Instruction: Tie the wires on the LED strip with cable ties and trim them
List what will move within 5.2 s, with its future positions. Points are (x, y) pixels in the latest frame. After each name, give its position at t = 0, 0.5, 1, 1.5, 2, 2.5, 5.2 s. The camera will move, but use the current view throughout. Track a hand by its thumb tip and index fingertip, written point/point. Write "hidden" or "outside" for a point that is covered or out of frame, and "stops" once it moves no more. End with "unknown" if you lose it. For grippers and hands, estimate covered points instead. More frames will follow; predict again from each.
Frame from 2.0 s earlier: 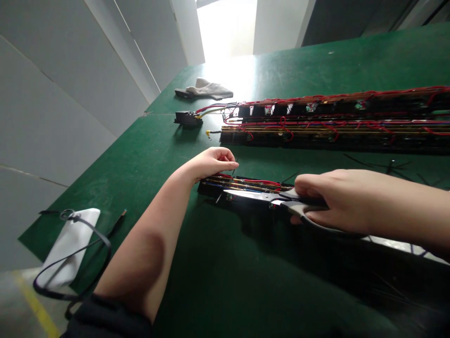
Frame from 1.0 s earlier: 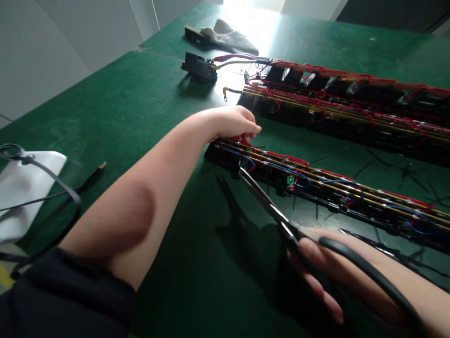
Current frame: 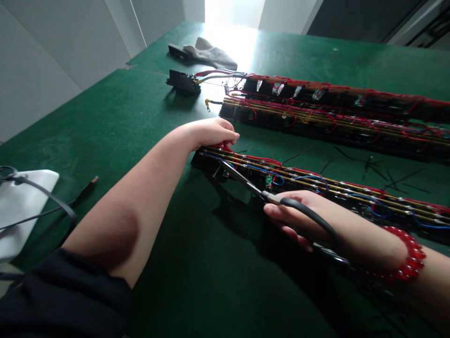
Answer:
black-handled scissors: (267, 196) (269, 202) (320, 257) (362, 214) (363, 203) (360, 197) (340, 201)
right hand: (255, 214)/(280, 222) (256, 225)/(282, 229) (315, 296)/(324, 291) (361, 223)/(410, 248) (360, 215)/(405, 241) (363, 218)/(397, 227) (324, 219)/(350, 224)

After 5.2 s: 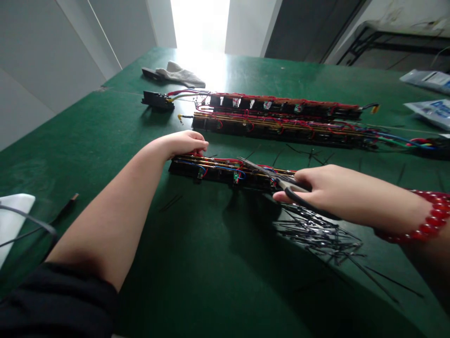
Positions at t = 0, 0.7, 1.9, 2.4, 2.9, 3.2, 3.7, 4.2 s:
black-handled scissors: (283, 183) (278, 178) hidden hidden (308, 182) (307, 182) (323, 192) (342, 204)
right hand: (271, 197)/(294, 200) (261, 193)/(293, 200) unknown

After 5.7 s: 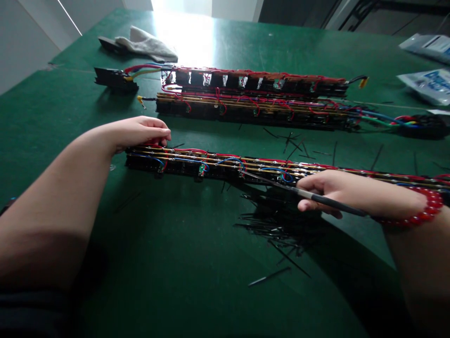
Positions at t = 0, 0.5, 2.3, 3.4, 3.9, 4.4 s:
black-handled scissors: (298, 192) (297, 192) hidden (364, 196) (352, 192) (344, 196)

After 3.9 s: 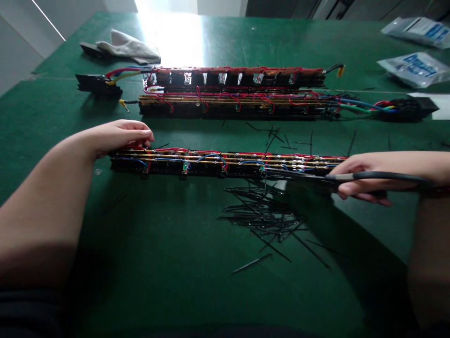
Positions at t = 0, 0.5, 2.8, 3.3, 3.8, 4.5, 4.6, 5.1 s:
black-handled scissors: (330, 177) (323, 181) hidden (314, 170) (313, 168) stops
right hand: (331, 190)/(356, 200) (324, 192)/(346, 200) unknown

